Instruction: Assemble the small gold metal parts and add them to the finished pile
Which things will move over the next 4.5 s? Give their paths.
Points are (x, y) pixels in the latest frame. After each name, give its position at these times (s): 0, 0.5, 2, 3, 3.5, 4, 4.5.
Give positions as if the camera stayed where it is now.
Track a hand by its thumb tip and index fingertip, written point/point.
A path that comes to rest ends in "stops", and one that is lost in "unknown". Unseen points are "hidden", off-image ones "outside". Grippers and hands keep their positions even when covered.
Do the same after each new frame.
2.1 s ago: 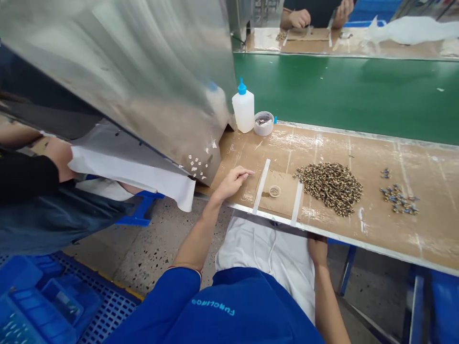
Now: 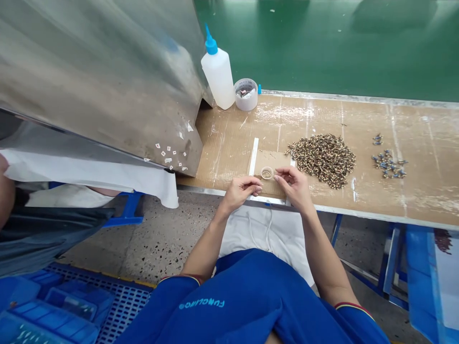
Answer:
thin applicator stick: hidden (270, 170) (270, 183) (276, 175) (303, 171) (296, 176) (296, 178)
right hand: (274, 175)/(274, 173) (269, 170)/(267, 174) (274, 182)/(270, 185) (283, 173)/(277, 173) (304, 172)/(299, 168) (299, 177)/(295, 178) (299, 179)/(296, 178)

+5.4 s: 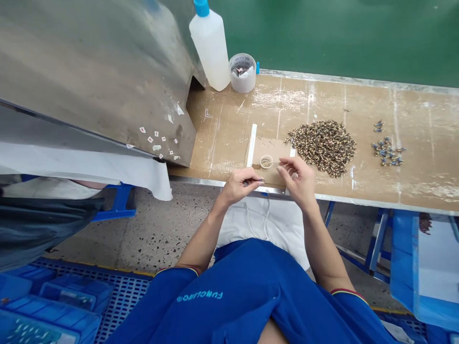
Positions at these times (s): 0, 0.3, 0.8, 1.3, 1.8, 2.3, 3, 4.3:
thin applicator stick: (277, 166) (267, 163) (267, 161) (267, 161) (270, 173) (266, 175) (275, 169) hidden
right hand: (280, 166)/(279, 163) (267, 161)/(265, 164) (268, 156)/(269, 164) (266, 157)/(267, 165) (274, 167)/(273, 172) (270, 170)/(269, 175) (279, 164)/(277, 168) (301, 172)/(300, 174)

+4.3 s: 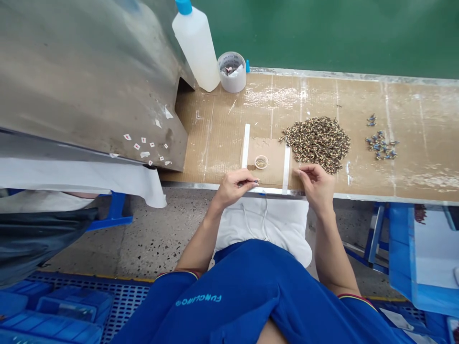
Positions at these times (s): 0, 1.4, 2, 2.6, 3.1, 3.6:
left hand: (258, 183)/(257, 185) (261, 185)/(257, 190) (260, 187)/(255, 192) (258, 190)/(254, 196) (260, 190)/(255, 195) (262, 185)/(259, 191)
right hand: (297, 171)/(296, 172) (261, 183)/(264, 183) (261, 186)/(262, 189) (262, 190)/(264, 195) (261, 189)/(264, 193) (263, 186)/(265, 189)

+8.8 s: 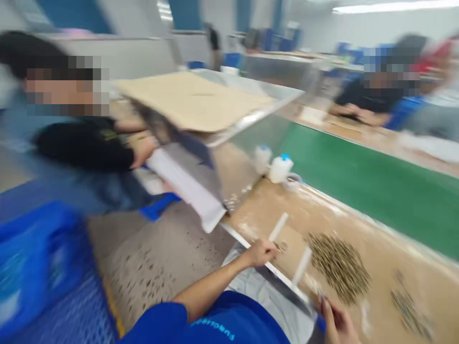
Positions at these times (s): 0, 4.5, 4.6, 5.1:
black smartphone: hidden (271, 194) (264, 192) (263, 187)
left hand: (280, 253)/(272, 263) (264, 230)/(268, 243) (265, 232)/(269, 244) (270, 225)/(272, 222)
right hand: (330, 303)/(327, 305) (265, 201)/(277, 185) (260, 200)/(273, 183) (264, 193)/(270, 182)

